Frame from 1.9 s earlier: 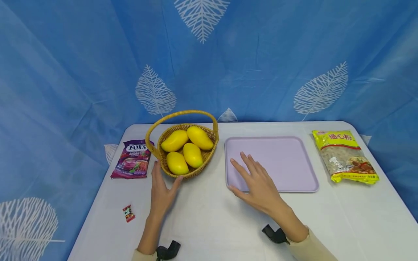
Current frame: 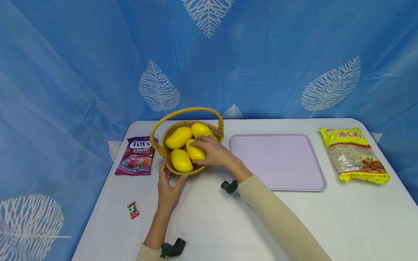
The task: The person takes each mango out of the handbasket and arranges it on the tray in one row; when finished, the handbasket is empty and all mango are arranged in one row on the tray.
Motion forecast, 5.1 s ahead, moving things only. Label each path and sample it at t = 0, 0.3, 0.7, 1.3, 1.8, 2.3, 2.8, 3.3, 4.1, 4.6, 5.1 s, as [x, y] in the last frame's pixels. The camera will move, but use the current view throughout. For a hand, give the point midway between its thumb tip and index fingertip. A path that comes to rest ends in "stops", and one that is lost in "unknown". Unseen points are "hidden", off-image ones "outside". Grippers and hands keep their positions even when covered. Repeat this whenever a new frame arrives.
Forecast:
yellow mango: [196, 151] [196, 151] [196, 150] [196, 147] [203, 145] [227, 145] [246, 148] [246, 149] [244, 150] stops
right hand: [193, 154] [193, 153] [194, 152] [194, 149] [201, 147] [227, 150] [245, 150] [245, 151] [240, 153] stops

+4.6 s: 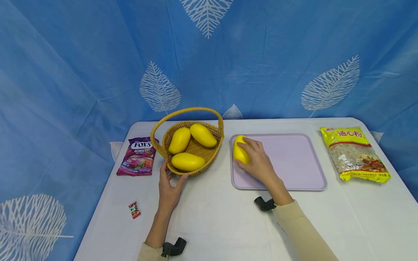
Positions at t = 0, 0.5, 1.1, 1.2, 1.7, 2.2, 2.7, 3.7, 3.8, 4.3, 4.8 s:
yellow mango: [188, 162] [188, 162] [188, 162] [188, 162] [188, 162] [186, 161] [186, 159] [185, 153] [185, 152] [192, 144] [208, 143]
right hand: [239, 153] [238, 154] [212, 152] [206, 154] [192, 155] [186, 163] [186, 163] [186, 158] [187, 157] [193, 148] [210, 148]

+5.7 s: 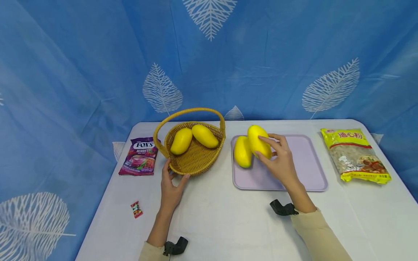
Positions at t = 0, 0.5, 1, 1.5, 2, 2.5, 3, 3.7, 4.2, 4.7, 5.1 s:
yellow mango: [259, 142] [266, 147] [265, 152] stops
right hand: [260, 146] [265, 149] [266, 152] [264, 152] [263, 152] [264, 153] [255, 148] [215, 150] [203, 146] [198, 145] [194, 144]

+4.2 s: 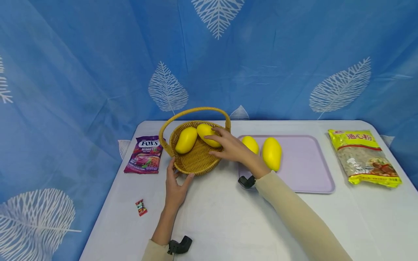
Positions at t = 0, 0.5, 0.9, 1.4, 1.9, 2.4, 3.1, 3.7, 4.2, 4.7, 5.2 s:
yellow mango: [209, 136] [203, 140] [204, 140] [205, 140] [205, 140] [204, 139] [208, 140] [227, 143] [249, 141] [280, 140] [296, 149]
right hand: [208, 145] [203, 145] [199, 143] [202, 143] [203, 142] [203, 142] [208, 146] [228, 152] [251, 150] [283, 146] [299, 153]

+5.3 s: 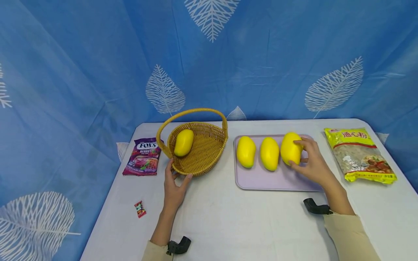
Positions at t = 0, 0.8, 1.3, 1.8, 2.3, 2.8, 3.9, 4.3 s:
right hand: [295, 153] [291, 156] [291, 159] [292, 159] [288, 152] [260, 149] [196, 147] [185, 146]

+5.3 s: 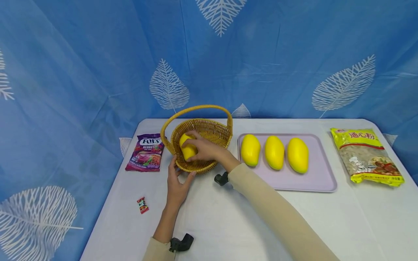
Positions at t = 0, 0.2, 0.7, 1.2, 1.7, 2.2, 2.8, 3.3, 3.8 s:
yellow mango: [189, 147] [189, 148] [190, 147] [200, 144] [211, 144] [219, 147] [253, 138] [300, 137] [325, 148]
right hand: [185, 155] [186, 155] [187, 155] [198, 152] [208, 154] [218, 159] [251, 151] [299, 148] [322, 156]

